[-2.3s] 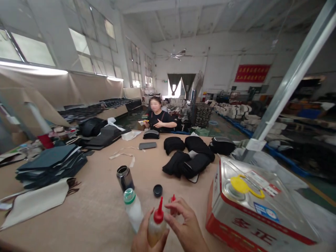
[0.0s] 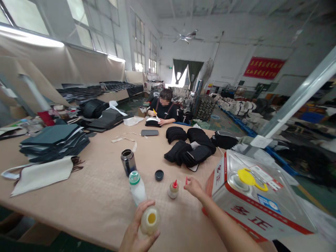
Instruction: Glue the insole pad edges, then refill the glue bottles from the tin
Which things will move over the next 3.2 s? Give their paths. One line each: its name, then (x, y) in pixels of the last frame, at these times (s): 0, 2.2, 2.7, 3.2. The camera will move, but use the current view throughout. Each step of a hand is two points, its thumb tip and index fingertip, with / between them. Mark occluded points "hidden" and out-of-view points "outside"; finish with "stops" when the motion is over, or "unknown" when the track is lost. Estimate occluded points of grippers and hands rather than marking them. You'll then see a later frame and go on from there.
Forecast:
translucent glue squeeze bottle: (150, 221) hidden hidden (160, 209)
stained glue squeeze bottle: (173, 192) hidden (167, 219) hidden
red nozzle cap: (186, 181) (195, 192) stops
red nozzle cap: (175, 185) (166, 195) (173, 195) (180, 178)
right hand: (185, 184)/(186, 183) (160, 204)/(170, 199) (187, 201)/(173, 204) (175, 178)/(177, 180)

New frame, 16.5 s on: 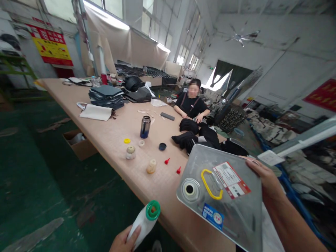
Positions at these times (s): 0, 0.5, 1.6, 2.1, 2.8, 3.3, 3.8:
white bottle with green top: (143, 223) (143, 220) (123, 239) (123, 245) (121, 251) outside outside
red and silver glue tin: (223, 195) (212, 200) hidden (179, 219) (172, 219) (177, 218) (178, 217)
left hand: (141, 226)/(142, 237) (140, 221)/(140, 233) (122, 241)/(126, 248) (120, 248)/outside outside outside outside
right hand: (246, 162)/(242, 159) (239, 165)/(232, 163) unknown

